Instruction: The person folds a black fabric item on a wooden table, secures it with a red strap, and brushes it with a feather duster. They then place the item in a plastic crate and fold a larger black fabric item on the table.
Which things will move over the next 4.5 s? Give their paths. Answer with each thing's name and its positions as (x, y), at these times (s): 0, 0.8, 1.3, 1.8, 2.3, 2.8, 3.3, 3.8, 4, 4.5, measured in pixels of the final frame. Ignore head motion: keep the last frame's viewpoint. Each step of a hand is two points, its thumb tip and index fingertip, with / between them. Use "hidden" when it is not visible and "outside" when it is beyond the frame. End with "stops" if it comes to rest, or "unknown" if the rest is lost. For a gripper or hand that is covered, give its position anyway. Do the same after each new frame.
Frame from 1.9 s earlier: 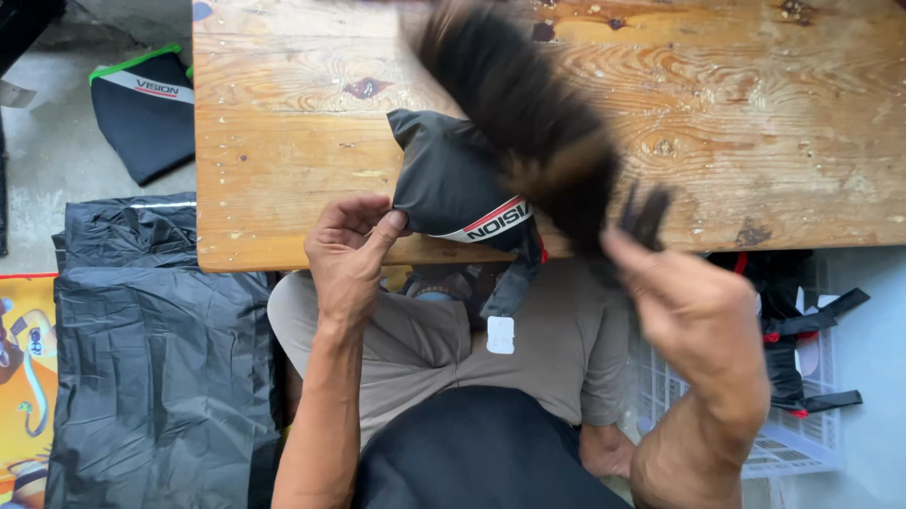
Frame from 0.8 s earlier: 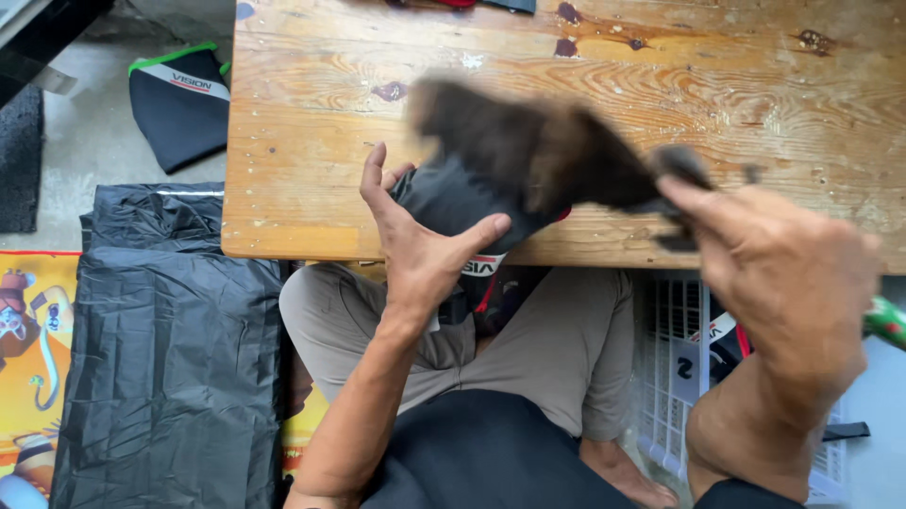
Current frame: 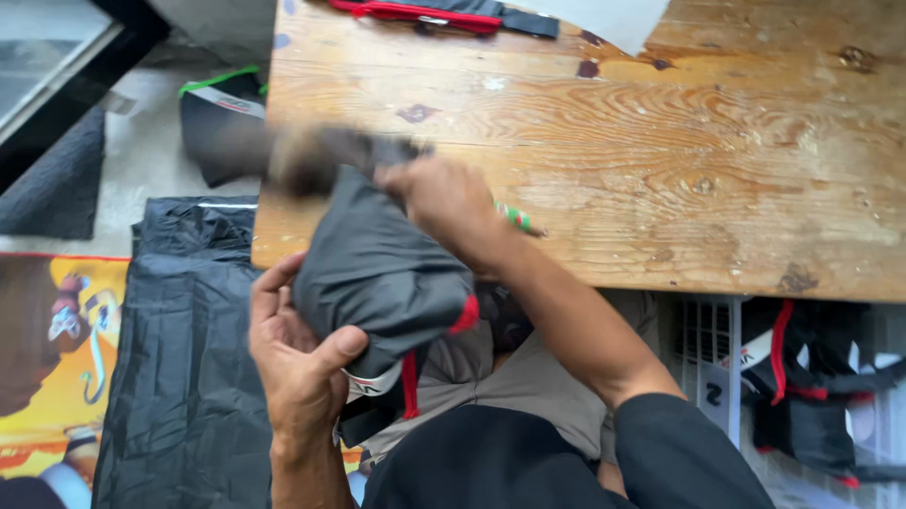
black pouch with red zipper: (379, 276) (479, 251) (486, 239) (436, 218) (334, 207) (410, 217) (440, 251) (444, 238) (441, 228) (441, 238)
brown feather duster: (314, 158) (546, 234) (605, 229) (532, 244) (575, 216) (519, 230) (530, 229) (596, 226) (539, 237) (581, 196)
left hand: (361, 338)/(297, 262) (515, 283)/(446, 221) (462, 248)/(431, 214) (387, 210)/(376, 210) (333, 254)/(346, 253) (397, 264)/(434, 252) (407, 240)/(396, 198) (401, 248)/(391, 240) (407, 270)/(384, 256) (408, 288)/(375, 300)
right hand: (391, 207)/(405, 205) (644, 322)/(621, 281) (663, 326)/(650, 288) (575, 341)/(574, 320) (576, 333)/(580, 310) (567, 343)/(566, 315) (575, 343)/(572, 310) (604, 354)/(604, 333) (620, 340)/(607, 310) (662, 285)/(643, 249)

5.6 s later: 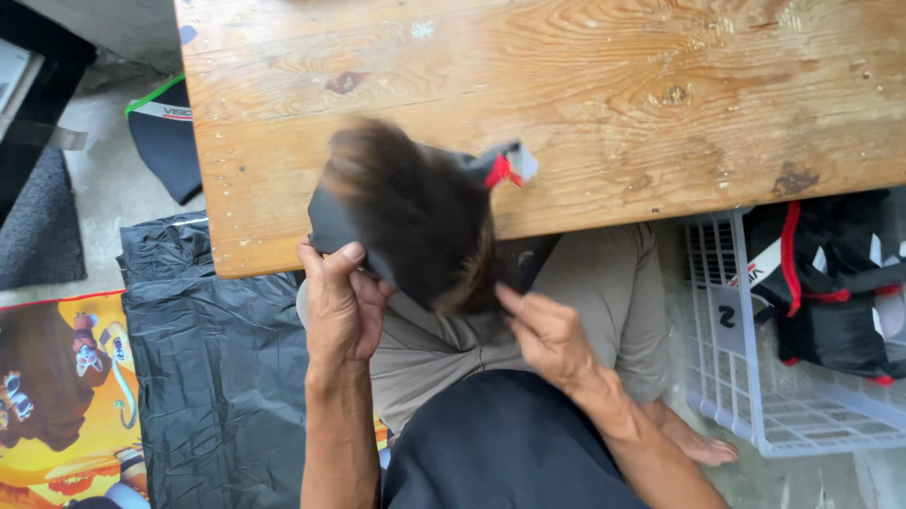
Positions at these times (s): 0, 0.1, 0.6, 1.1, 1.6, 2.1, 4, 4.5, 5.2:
black pouch with red zipper: (382, 219) (363, 181) (378, 299) (408, 300) (386, 226) (370, 242) (348, 267) (372, 339) (381, 304)
brown feather duster: (432, 240) (430, 278) (453, 245) (444, 238) (455, 147) (470, 197) (356, 433) (430, 244) (446, 174)
left hand: (353, 257)/(331, 248) (324, 259)/(310, 244) (395, 339)/(354, 274) (386, 293)/(392, 252) (376, 221)/(399, 208) (372, 330)/(266, 219) (328, 240)/(342, 250) (280, 380)/(340, 252) (305, 353)/(317, 297)
right hand: (524, 325)/(509, 312) (516, 352)/(496, 332) (582, 276)/(560, 261) (533, 311)/(510, 280) (549, 301)/(539, 268) (567, 292)/(543, 256) (509, 388)/(461, 388) (526, 302)/(491, 278) (553, 274)/(522, 246)

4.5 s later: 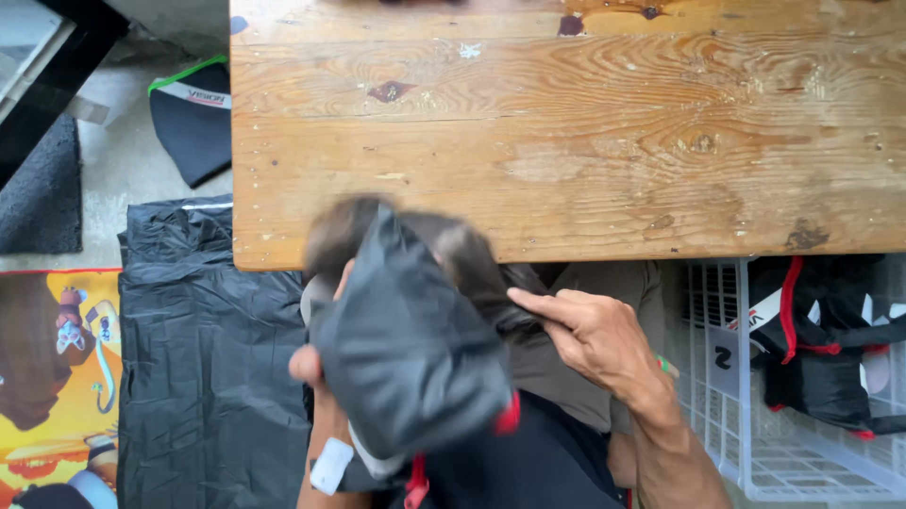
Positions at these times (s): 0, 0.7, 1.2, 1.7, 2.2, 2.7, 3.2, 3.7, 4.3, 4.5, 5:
black pouch with red zipper: (408, 344) (408, 309) (424, 301) (340, 219) (477, 255) (484, 295) (491, 297) (479, 287) (490, 221) (481, 215) (489, 187)
brown feather duster: (460, 254) (491, 188) (469, 173) (573, 125) (551, 110) stops
left hand: (315, 375)/(383, 253) (328, 350)/(345, 295) (354, 312)/(377, 251) (293, 247)/(285, 218) (429, 308)/(390, 218) (490, 326)/(442, 253) (506, 319)/(449, 259) (498, 304)/(451, 268) (483, 252)/(431, 190) (475, 242)/(443, 182) (475, 232)/(460, 187)
right hand: (548, 323)/(517, 294) (584, 298)/(558, 268) (568, 298)/(561, 267) (624, 253)/(620, 230) (518, 314)/(535, 221) (493, 319)/(514, 284) (577, 244)/(548, 246) (482, 306)/(503, 270) (482, 216)/(532, 185) (492, 202)/(550, 165) (436, 130)/(443, 109)

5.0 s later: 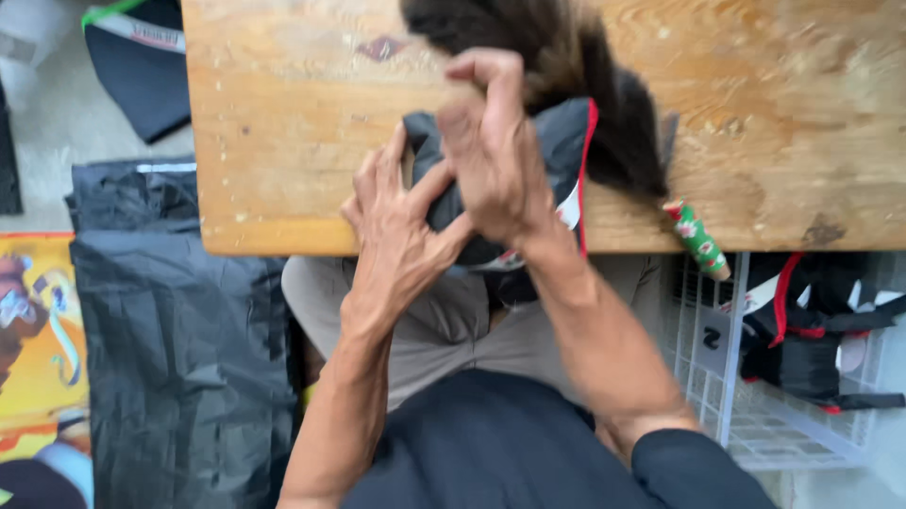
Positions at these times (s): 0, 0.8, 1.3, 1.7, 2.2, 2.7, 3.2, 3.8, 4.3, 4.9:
black pouch with red zipper: (503, 184) (514, 283) (516, 320) (518, 325) (523, 328) (635, 344) (802, 413) (867, 438) (796, 368) (812, 375)
left hand: (482, 229)/(464, 176) (486, 342)/(404, 224) (503, 365)/(465, 289) (513, 370)/(487, 313) (525, 369)/(487, 313) (595, 374)/(567, 302) (744, 420)/(744, 357) (867, 469)/(847, 393) (756, 398)/(771, 365) (767, 427)/(779, 424)
right hand: (451, 125)/(453, 92) (528, 359)/(568, 264) (490, 373)/(527, 302) (500, 376)/(525, 301) (530, 332)/(540, 290) (659, 408)/(658, 319) (798, 454)/(802, 420) (838, 449)/(804, 432) (805, 390)/(775, 370) (856, 418)/(878, 441)

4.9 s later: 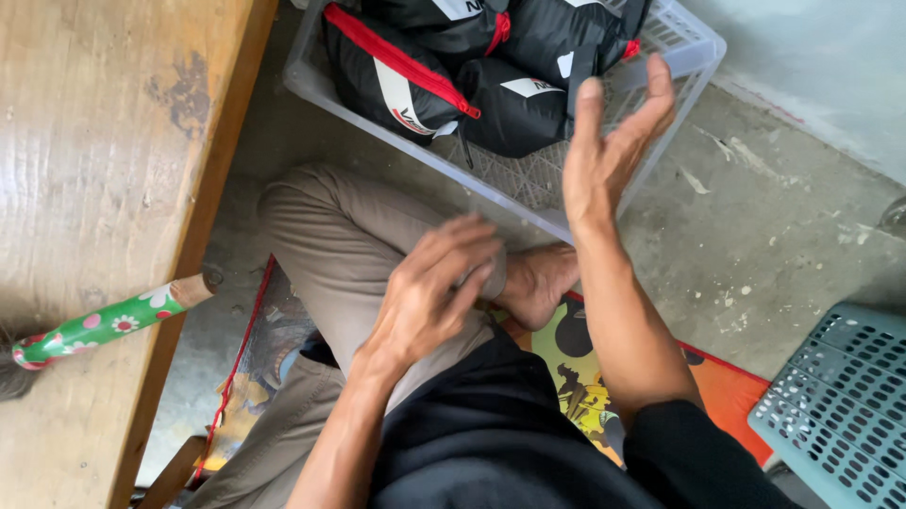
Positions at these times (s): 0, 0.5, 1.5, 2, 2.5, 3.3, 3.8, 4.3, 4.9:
black pouch with red zipper: (517, 106) (509, 96) (223, 413) hidden hidden hidden hidden hidden hidden
brown feather duster: (57, 344) (57, 344) (57, 344) outside outside (41, 409) outside outside hidden
left hand: (488, 275)/(498, 251) (396, 355)/(403, 341) (141, 479)/(85, 494) outside/(75, 508) outside outside outside outside outside
right hand: (588, 96)/(648, 70) (503, 146)/(529, 72) (86, 406)/outside (119, 169)/(36, 124) (120, 151)/(61, 85) outside outside outside (37, 43)/(6, 40)

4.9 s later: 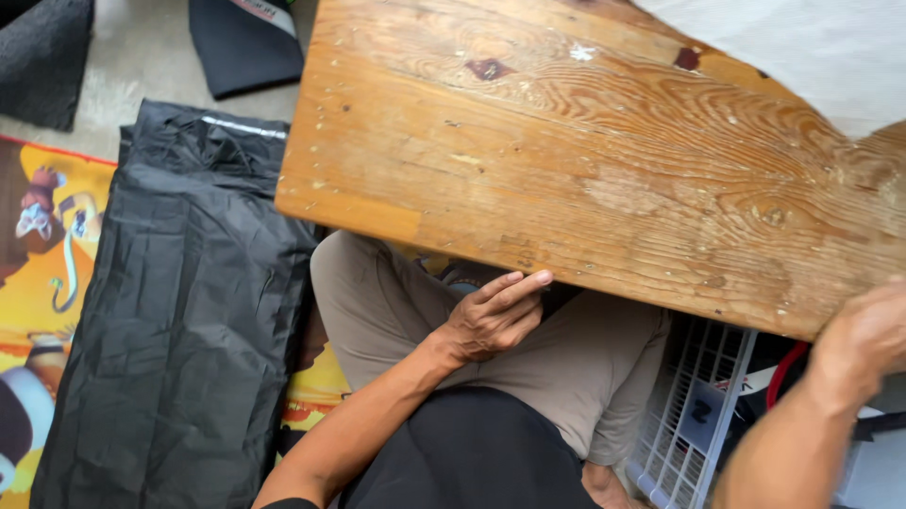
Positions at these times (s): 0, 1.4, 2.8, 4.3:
large folded black fabric: (177, 325) (177, 325) (161, 398) (163, 352)
left hand: (536, 311)/(538, 317) (275, 363)/(306, 365) (244, 428)/(263, 419) (200, 461)/(217, 441)
right hand: (886, 282)/(905, 287) (327, 357)/(328, 316) (248, 289)/(265, 261) (253, 258)/(270, 245)

